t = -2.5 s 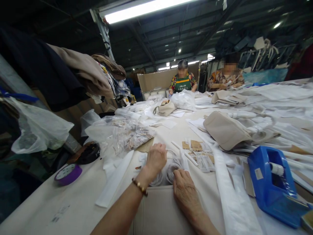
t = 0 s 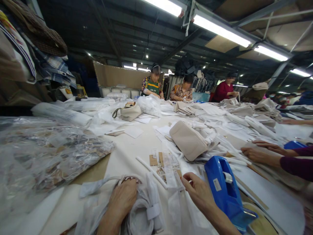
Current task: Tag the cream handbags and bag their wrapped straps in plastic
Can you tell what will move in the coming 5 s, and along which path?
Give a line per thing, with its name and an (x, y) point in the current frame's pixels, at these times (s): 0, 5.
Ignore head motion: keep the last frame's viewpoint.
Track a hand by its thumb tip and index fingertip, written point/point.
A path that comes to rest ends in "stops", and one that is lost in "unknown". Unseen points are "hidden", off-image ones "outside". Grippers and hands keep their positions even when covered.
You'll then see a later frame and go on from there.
cream handbag with wrapped coiled straps: (137, 222) outside
long translucent plastic strip: (175, 193) outside
left hand: (129, 186)/(135, 188) outside
right hand: (182, 177)/(182, 183) outside

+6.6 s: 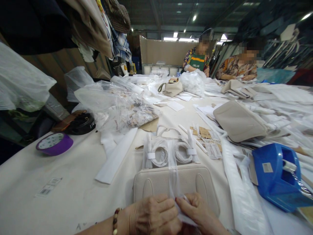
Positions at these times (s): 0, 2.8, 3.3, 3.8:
long translucent plastic strip: (176, 193) outside outside (183, 221)
left hand: (178, 231)/(178, 227) (183, 229)/(181, 186) stops

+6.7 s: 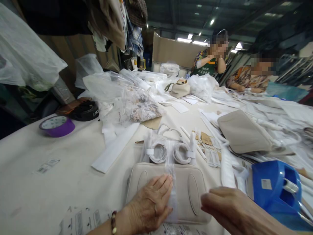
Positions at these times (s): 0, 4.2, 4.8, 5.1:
long translucent plastic strip: (172, 186) (171, 186) (170, 177) (170, 176)
left hand: (173, 210)/(174, 185) (174, 212)/(175, 190) (173, 206)/(172, 191) (173, 203)/(172, 188)

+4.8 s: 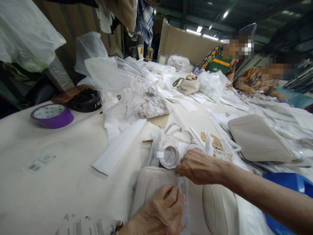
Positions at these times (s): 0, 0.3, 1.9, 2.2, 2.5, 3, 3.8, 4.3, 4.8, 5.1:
cream handbag with wrapped coiled straps: (186, 206) (186, 203) (188, 206) (192, 215) (186, 214) (187, 209) (199, 223) (231, 198) (231, 180) (231, 180)
long translucent plastic strip: (183, 186) (181, 186) (171, 179) (174, 187) (176, 187) (178, 190) (174, 191) (174, 167) stops
brown hang tag with string: hidden hidden hidden hidden hidden hidden (236, 146) (231, 142) (260, 141) (291, 153)
left hand: (187, 221)/(184, 203) (187, 217)/(185, 199) (147, 180)/(150, 162) (147, 180)/(147, 162) (154, 165)/(153, 162) (167, 160)/(161, 161) (169, 162)/(161, 163) (167, 154)/(161, 150) unknown
right hand: (183, 172)/(185, 176) (181, 173)/(183, 168) (210, 205)/(216, 188) (217, 209)/(222, 193) (214, 197)/(211, 185) (214, 193)/(213, 188) (223, 199)/(216, 201) (225, 144)/(227, 148) (272, 131)/(266, 134) (307, 136)/(295, 139)

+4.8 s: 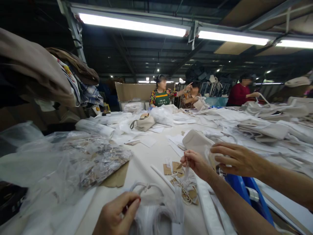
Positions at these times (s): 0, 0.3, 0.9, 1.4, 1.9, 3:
brown hang tag with string: (179, 168) (186, 176) (222, 224) outside outside outside
right hand: (187, 153)/(186, 157) (192, 155)/(193, 158) (203, 177)/(202, 179) (201, 224)/(195, 232) outside (175, 200)/(172, 197)

